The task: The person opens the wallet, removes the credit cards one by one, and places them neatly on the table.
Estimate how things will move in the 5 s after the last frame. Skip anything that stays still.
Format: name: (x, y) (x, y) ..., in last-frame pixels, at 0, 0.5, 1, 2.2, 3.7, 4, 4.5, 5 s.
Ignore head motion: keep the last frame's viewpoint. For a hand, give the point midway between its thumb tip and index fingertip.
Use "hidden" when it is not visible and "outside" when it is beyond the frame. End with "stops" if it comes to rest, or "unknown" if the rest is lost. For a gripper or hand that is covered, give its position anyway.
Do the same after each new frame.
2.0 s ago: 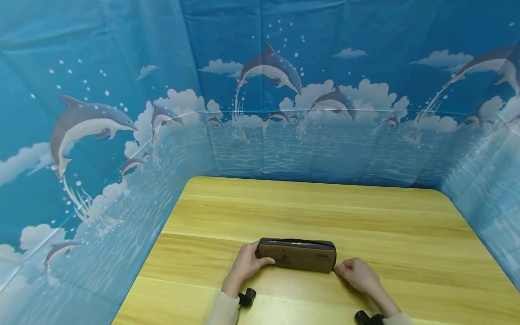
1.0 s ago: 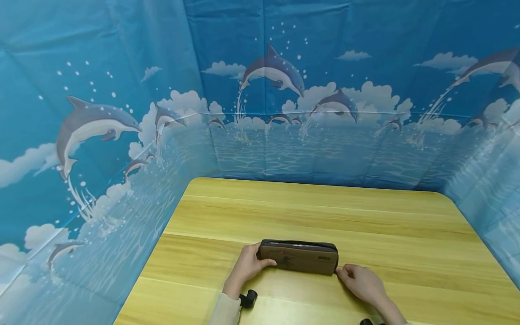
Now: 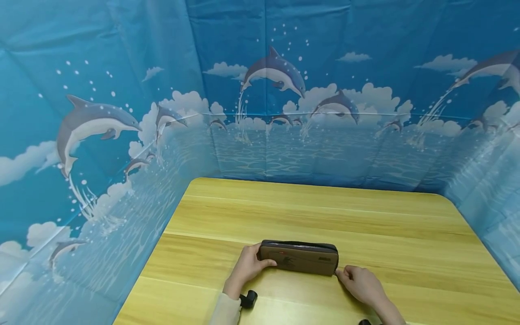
left hand: (283, 258) (284, 258) (284, 259) (284, 257) (279, 244) (279, 244) (278, 247) (279, 250)
right hand: (350, 277) (350, 265) (338, 241) (330, 248) stops

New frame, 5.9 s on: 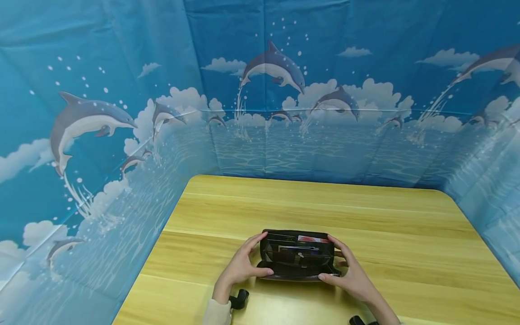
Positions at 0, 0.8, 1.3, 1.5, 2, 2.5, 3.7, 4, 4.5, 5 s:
right hand: (332, 253) (332, 257) (331, 252) (331, 241) (310, 237) (304, 239) (304, 236) (303, 236) (302, 236) (300, 241)

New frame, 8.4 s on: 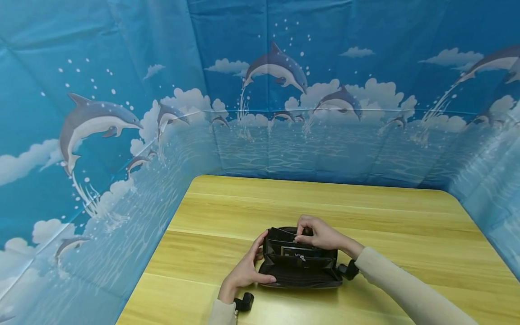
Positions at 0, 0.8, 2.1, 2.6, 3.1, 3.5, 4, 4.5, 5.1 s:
black credit card: (284, 236) (284, 235) (286, 226) (291, 218) (302, 215) (319, 211) (334, 217) (345, 229) (351, 240)
right hand: (305, 240) (305, 239) (306, 227) (310, 220) (322, 212) (339, 207) (354, 213) (365, 226) (370, 236)

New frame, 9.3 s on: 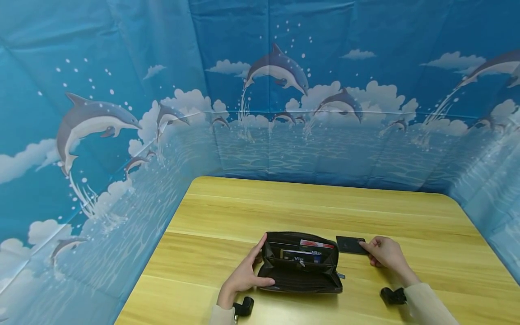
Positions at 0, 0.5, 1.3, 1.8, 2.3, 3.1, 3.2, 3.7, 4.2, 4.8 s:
black credit card: (351, 246) (352, 245) (352, 244) (352, 245) (363, 244) stops
right hand: (372, 248) (372, 248) (372, 246) (372, 247) (367, 237) (324, 251) (324, 251) (325, 246) (329, 247) (330, 248)

